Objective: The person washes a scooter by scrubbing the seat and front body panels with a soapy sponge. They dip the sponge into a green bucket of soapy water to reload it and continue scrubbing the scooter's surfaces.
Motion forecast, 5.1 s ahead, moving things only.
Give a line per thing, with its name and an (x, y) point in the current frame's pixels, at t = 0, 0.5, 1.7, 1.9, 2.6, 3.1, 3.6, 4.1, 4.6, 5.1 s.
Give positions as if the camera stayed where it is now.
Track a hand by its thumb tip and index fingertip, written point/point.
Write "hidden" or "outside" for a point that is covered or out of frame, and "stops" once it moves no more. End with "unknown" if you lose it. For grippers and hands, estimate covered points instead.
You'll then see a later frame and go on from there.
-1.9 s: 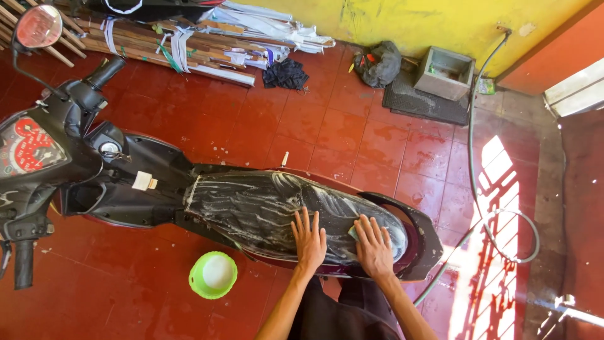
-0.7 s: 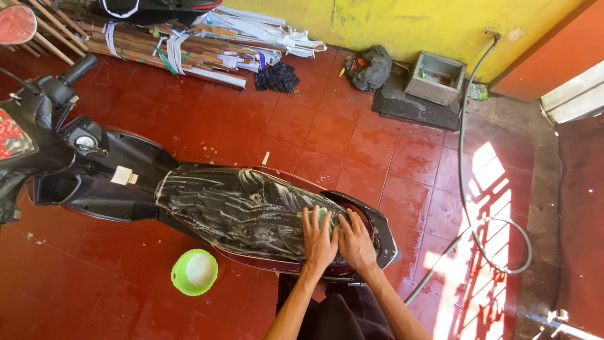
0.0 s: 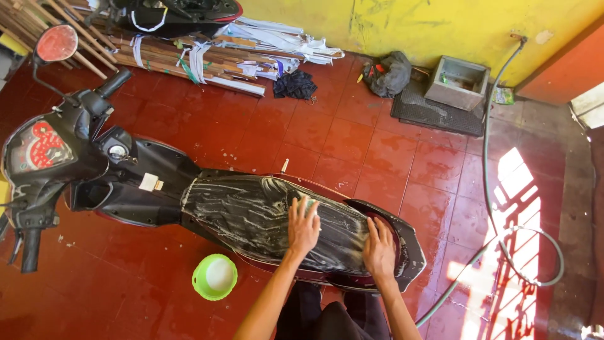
green and yellow sponge: (306, 205) (252, 198) (295, 200) (241, 204) hidden hidden hidden hidden hidden hidden
left hand: (319, 215)/(318, 200) (260, 198)/(254, 187) (302, 202)/(301, 190) (249, 203)/(241, 192) (331, 227)/(322, 209) (311, 222)/(305, 205) (292, 211)/(280, 197) (290, 212)/(285, 196) (288, 220)/(278, 206) (290, 233)/(278, 219)
right hand: (369, 238)/(370, 220) (362, 239)/(375, 223) (357, 239)/(372, 226) (357, 240)/(373, 226) (358, 239)/(373, 225) (332, 236)/(346, 216) (368, 243)/(372, 223) (302, 235)/(297, 216) (365, 247)/(367, 231) (363, 253)/(364, 235)

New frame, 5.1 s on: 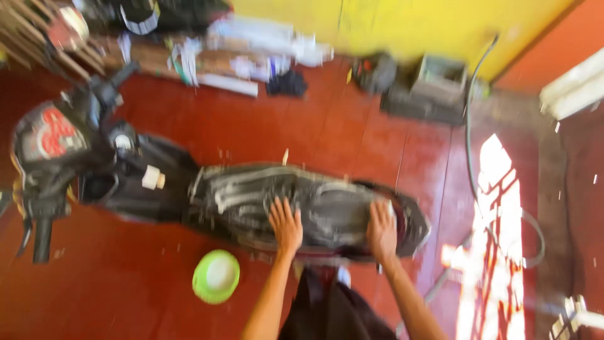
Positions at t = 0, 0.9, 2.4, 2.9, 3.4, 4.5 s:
green and yellow sponge: hidden (351, 205) (268, 207) (343, 207) (281, 197) (289, 199)
left hand: (298, 211)/(286, 199) (292, 223)/(288, 205) (257, 206)/(251, 187) unknown
right hand: (371, 221)/(371, 204) (325, 211)/(341, 195) (264, 207)/(270, 192) (351, 206)/(366, 195) (269, 208)/(276, 193) (303, 200)/(316, 181)

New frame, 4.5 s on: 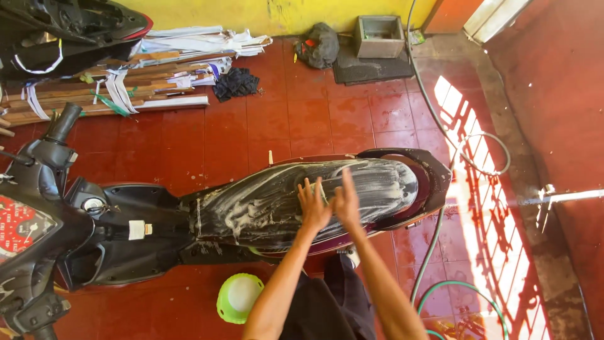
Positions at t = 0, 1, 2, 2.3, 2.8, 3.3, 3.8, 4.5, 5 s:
green and yellow sponge: (321, 194) (298, 172) hidden hidden hidden hidden hidden hidden (371, 179)
left hand: (337, 200)/(321, 176) (316, 178)/(314, 163) (203, 199)/(201, 196) (247, 177)/(249, 178) (333, 174)/(338, 163) (212, 201)/(206, 196) (192, 232)/(189, 231) (364, 180)/(350, 171) (291, 210)/(274, 197)
right hand: (338, 188)/(344, 166) (374, 179)/(381, 163) (375, 176)/(383, 159) (377, 176)/(384, 158) (375, 178)/(382, 160) (378, 179)/(383, 161) (376, 179)/(382, 161) (365, 190)/(366, 169) (364, 190)/(362, 173)

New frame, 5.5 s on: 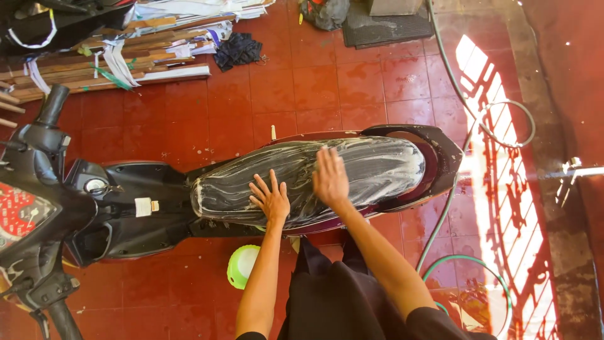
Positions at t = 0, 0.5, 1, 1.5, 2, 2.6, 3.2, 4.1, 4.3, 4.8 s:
green and yellow sponge: (324, 154) (355, 156) (387, 158) (422, 159) (417, 196) hidden hidden (417, 202) (411, 202) (436, 194)
left hand: (283, 183)/(271, 171) (294, 189)/(275, 175) (302, 194)/(295, 176) (288, 190)/(276, 175) (317, 188)/(300, 175) (367, 193)/(356, 170) (368, 189)/(356, 167) (362, 205)/(355, 176) (351, 212)/(353, 179) (343, 216)/(351, 179)
right hand: (315, 171)/(319, 151) (374, 165)/(376, 147) (316, 178)/(319, 160) (417, 164)/(429, 149) (412, 195)/(423, 187) (432, 183)/(448, 187) (426, 132)/(431, 121) (402, 198)/(428, 201) (399, 197)/(421, 205) (433, 185)/(447, 191)

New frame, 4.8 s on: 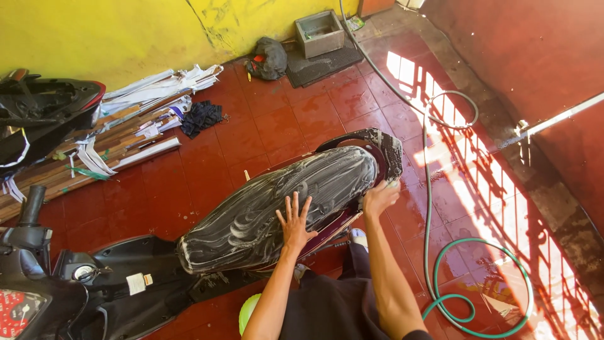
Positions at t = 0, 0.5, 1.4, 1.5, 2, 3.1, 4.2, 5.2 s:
green and yellow sponge: (391, 186) (404, 150) hidden hidden hidden (324, 200) (326, 179) (325, 172)
left hand: (315, 234)/(310, 197) (330, 217)/(308, 193) (329, 194)/(308, 185) (327, 194)/(307, 184) (313, 205)/(298, 195) (278, 240)/(265, 222) (306, 221)/(284, 222) (301, 235)/(276, 230)
right hand: (384, 179)/(398, 180) (378, 139)/(381, 124) (328, 149)/(332, 149) (333, 147)/(341, 143) (351, 152)/(344, 142) (328, 206)/(318, 188) (323, 184)/(319, 164) (326, 178)/(322, 157)

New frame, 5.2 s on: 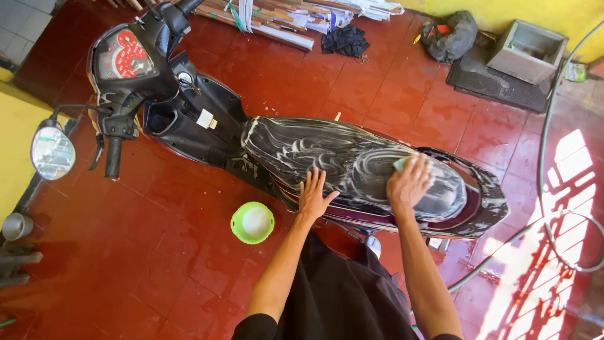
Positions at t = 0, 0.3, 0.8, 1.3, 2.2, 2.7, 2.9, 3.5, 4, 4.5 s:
green and yellow sponge: (404, 165) (326, 168) (384, 159) (272, 157) (268, 138) (296, 123) (310, 129) (364, 151) (322, 158) (427, 173)
left hand: (338, 190)/(324, 170) (312, 175)/(307, 157) (283, 152)/(271, 133) (264, 133)/(262, 118) (250, 128)/(244, 115) (254, 128)/(245, 114) (227, 125)/(235, 119) (288, 141)/(287, 125) (311, 165)/(311, 146) (330, 174)/(326, 156)
right hand: (399, 171)/(415, 152) (327, 172)/(330, 151) (382, 166)/(396, 148) (276, 160)/(272, 143) (274, 142)/(267, 126) (299, 125)/(305, 108) (250, 135)/(244, 114) (364, 163)/(375, 141) (324, 166)/(321, 145) (425, 183)/(440, 164)

